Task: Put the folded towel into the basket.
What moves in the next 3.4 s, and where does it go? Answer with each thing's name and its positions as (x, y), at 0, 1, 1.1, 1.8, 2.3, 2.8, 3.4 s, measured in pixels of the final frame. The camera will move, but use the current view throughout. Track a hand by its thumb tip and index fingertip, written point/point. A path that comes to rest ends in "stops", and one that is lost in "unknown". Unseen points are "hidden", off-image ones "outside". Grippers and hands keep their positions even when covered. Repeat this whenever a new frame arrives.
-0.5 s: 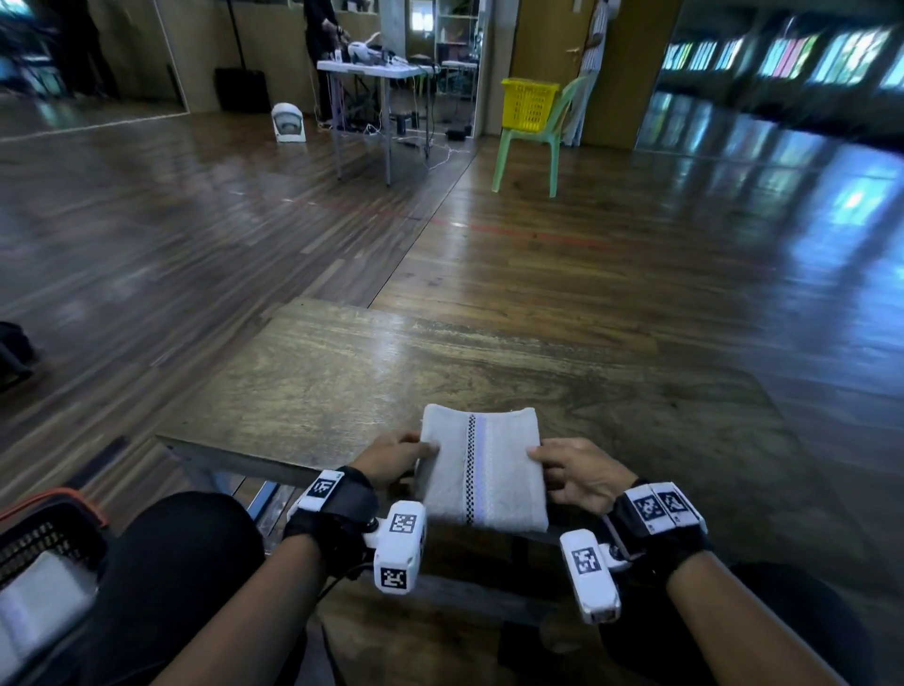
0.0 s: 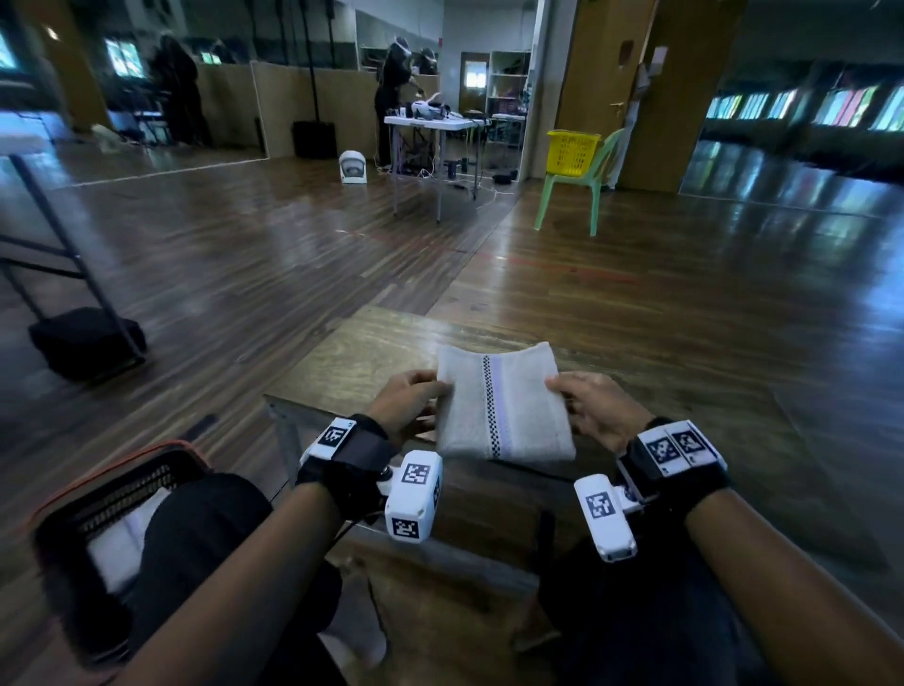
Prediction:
folded white towel with checkered stripe: (501, 405) (130, 455) (107, 470) (131, 528) (136, 524) (140, 529) (142, 532)
left hand: (452, 386)/(454, 381) (33, 480)/(35, 464) (3, 502)/(5, 484) (87, 542)/(75, 551) (95, 542)/(94, 545) (93, 547)/(75, 546) (123, 545)/(101, 537)
right hand: (545, 383)/(540, 384) (189, 396)/(182, 404) (164, 412)/(156, 420) (159, 499)/(163, 500) (154, 495)/(155, 498) (160, 497)/(172, 500) (146, 526)/(150, 500)

